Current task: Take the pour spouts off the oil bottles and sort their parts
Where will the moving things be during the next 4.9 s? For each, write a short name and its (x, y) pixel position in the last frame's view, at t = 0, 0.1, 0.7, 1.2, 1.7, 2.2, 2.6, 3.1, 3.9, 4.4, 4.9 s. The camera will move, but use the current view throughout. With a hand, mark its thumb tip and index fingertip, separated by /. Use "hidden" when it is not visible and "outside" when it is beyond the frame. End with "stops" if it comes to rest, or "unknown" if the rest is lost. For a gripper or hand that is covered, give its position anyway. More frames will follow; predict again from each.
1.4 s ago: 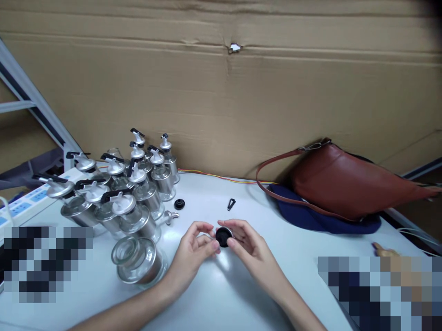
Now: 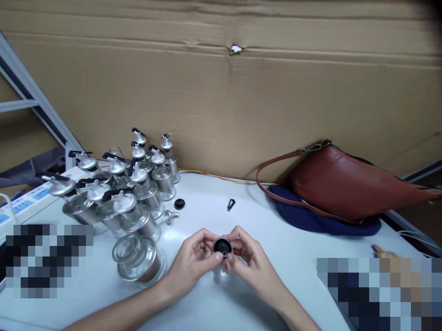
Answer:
silver pour spout with black stopper: (222, 247) (224, 247) (225, 245) (223, 238) (218, 239) stops
black spout lever: (233, 204) (233, 204) (233, 204) (233, 204) (233, 204) (233, 204) (244, 222) (239, 225) (224, 224) (225, 224) (221, 224)
left hand: (225, 254)/(220, 248) (225, 253)/(221, 246) (222, 254)/(225, 241) (222, 250)/(223, 236) (216, 247)/(221, 233) (215, 247)/(218, 236) (219, 250)/(212, 238) (220, 248)/(206, 213) (222, 251)/(211, 214) (224, 255)/(214, 216) (223, 252)/(215, 219)
right hand: (222, 253)/(230, 251) (222, 253)/(230, 252) (230, 261)/(234, 250) (227, 250)/(229, 244) (222, 245)/(223, 246) (236, 222)/(230, 212) (242, 225)/(245, 227) (248, 229)/(243, 231) (230, 230)/(229, 234) (229, 227)/(225, 230) (223, 239)/(223, 230)

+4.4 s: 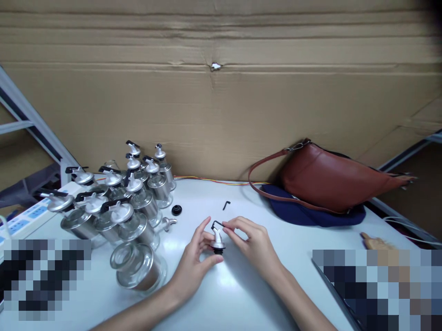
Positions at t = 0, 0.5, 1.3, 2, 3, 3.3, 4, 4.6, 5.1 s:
silver pour spout with black stopper: (218, 243) (215, 240) (219, 243) (215, 241) (216, 237) (216, 242) (223, 237) (209, 244) (216, 290)
black spout lever: (218, 223) (214, 224) (216, 226) (212, 228) (209, 223) (211, 227) (222, 225) (200, 241) hidden
glass oil bottle with steel sleeve: (138, 267) (138, 267) (138, 267) (138, 267) (138, 267) (138, 267) (138, 267) (152, 264) (211, 303)
left hand: (221, 255)/(210, 219) (220, 253)/(212, 222) (221, 257)/(214, 222) (220, 255)/(212, 223) (212, 243)/(218, 227) (212, 252)/(220, 237) (216, 256)/(223, 241) (157, 258)/(136, 232) (221, 315)/(215, 266)
right hand: (224, 228)/(221, 231) (219, 240)/(219, 231) (226, 228)/(222, 232) (216, 247)/(220, 238) (222, 245)/(215, 233) (225, 254)/(221, 243) (222, 241)/(226, 241) (214, 252)/(199, 238) (234, 307)/(200, 301)

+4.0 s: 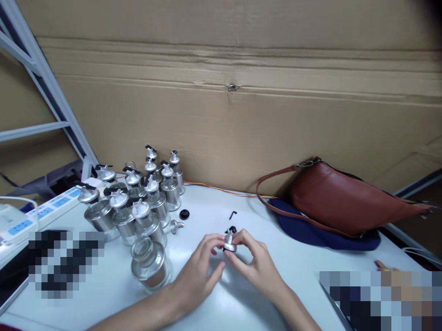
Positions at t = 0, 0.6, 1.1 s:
silver pour spout with black stopper: (229, 245) (220, 247) (227, 287)
black spout lever: (232, 230) (224, 225) (233, 258)
glass oil bottle with steel sleeve: (151, 265) (162, 261) (216, 306)
left hand: (222, 262)/(229, 248) (170, 255)/(155, 228) (228, 316)/(224, 268)
right hand: (228, 248)/(232, 249) (224, 255)/(210, 240) (242, 307)/(214, 292)

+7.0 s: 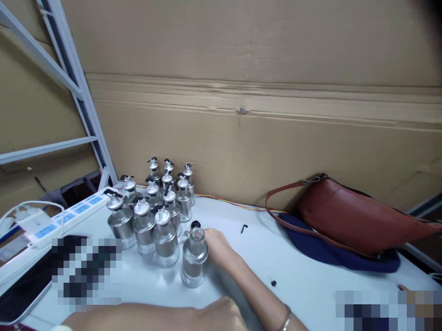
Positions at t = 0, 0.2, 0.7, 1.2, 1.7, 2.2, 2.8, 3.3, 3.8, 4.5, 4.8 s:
silver pour spout top: hidden hidden (223, 252) (242, 260) (239, 267) (235, 268) (232, 264) (229, 260) (230, 260) (232, 255) (223, 251)
small black cap: (274, 283) (274, 283) (274, 283) (274, 283) (274, 283) hidden hidden hidden hidden (241, 252) (243, 250)
left hand: outside (266, 325)/(227, 316) (252, 282)/(233, 292) (238, 264)/(236, 268) (249, 281)/(240, 275) (243, 277)/(237, 275) (243, 272)/(236, 271) (239, 267)/(234, 265) (242, 271)/(231, 262) (236, 260)/(230, 252) (229, 252)/(224, 246)
right hand: (202, 245)/(195, 241) (209, 244)/(203, 244) (234, 259)/(228, 256) (248, 265)/(242, 254) (239, 270)/(239, 258) (243, 271)/(240, 258) (271, 283)/(266, 280) (249, 269)/(252, 265) (240, 250)/(244, 259) (244, 253)/(243, 248) (243, 252)/(243, 250)

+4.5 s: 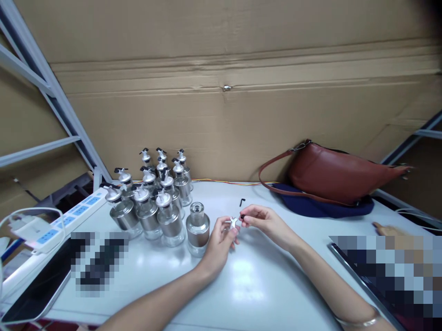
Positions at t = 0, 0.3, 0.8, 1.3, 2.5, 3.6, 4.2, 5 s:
silver pour spout top: (233, 223) (225, 222) (235, 223) (237, 226) (239, 227) (236, 227) (247, 213) (255, 202)
black ribbed stopper: (197, 206) (197, 206) (197, 206) (197, 206) (197, 206) (197, 206) (211, 213) (234, 223)
small black cap: (241, 218) (242, 215) (242, 218) (246, 220) (246, 221) (244, 221) (254, 208) hidden
left hand: (237, 225)/(232, 222) (230, 221)/(226, 218) (236, 225)/(234, 220) (240, 227)/(237, 220) (237, 226)/(235, 225) (228, 221)/(226, 216) (212, 210)/(198, 194) (242, 227)/(233, 210)
right hand: (243, 218)/(242, 216) (243, 218)/(243, 217) (243, 220)/(241, 220) (247, 220)/(244, 223) (248, 223)/(247, 224) (245, 221)/(234, 223) (254, 206)/(245, 209) (258, 203)/(254, 199)

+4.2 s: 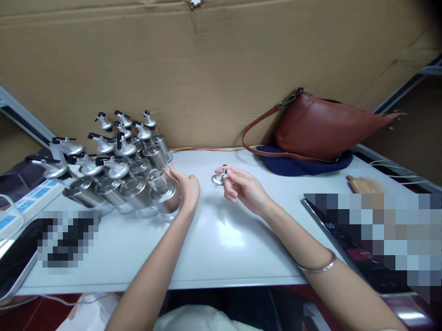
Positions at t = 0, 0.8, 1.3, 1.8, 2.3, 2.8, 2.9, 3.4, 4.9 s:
silver pour spout top: (219, 178) (229, 166) (229, 179) (229, 183) (225, 181) (223, 184) (224, 184) (226, 187) (226, 181)
black ribbed stopper: (189, 181) (212, 188) (206, 198) (214, 189) (217, 182) stops
left hand: (190, 180)/(174, 164) (217, 193)/(209, 177) (204, 180)/(205, 190) (223, 195)/(209, 187) (215, 189)/(212, 181) (214, 184)/(211, 192) (214, 184)/(212, 194) (218, 186)/(214, 198) (214, 187)/(216, 201)
right hand: (225, 170)/(218, 174) (232, 167)/(229, 163) (229, 175)/(225, 176) (220, 175)/(228, 180) (221, 177)/(224, 175) (212, 194)/(221, 180) (211, 195)/(221, 181) (215, 194)/(221, 183) (220, 186)/(217, 182)

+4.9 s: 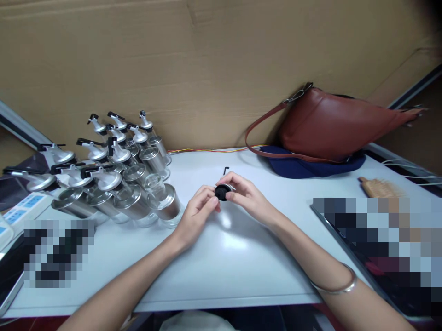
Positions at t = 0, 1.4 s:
silver pour spout top: (229, 188) (221, 192)
left hand: (217, 196)/(219, 210) (219, 202)/(212, 193)
right hand: (223, 195)/(220, 189) (216, 204)/(215, 198)

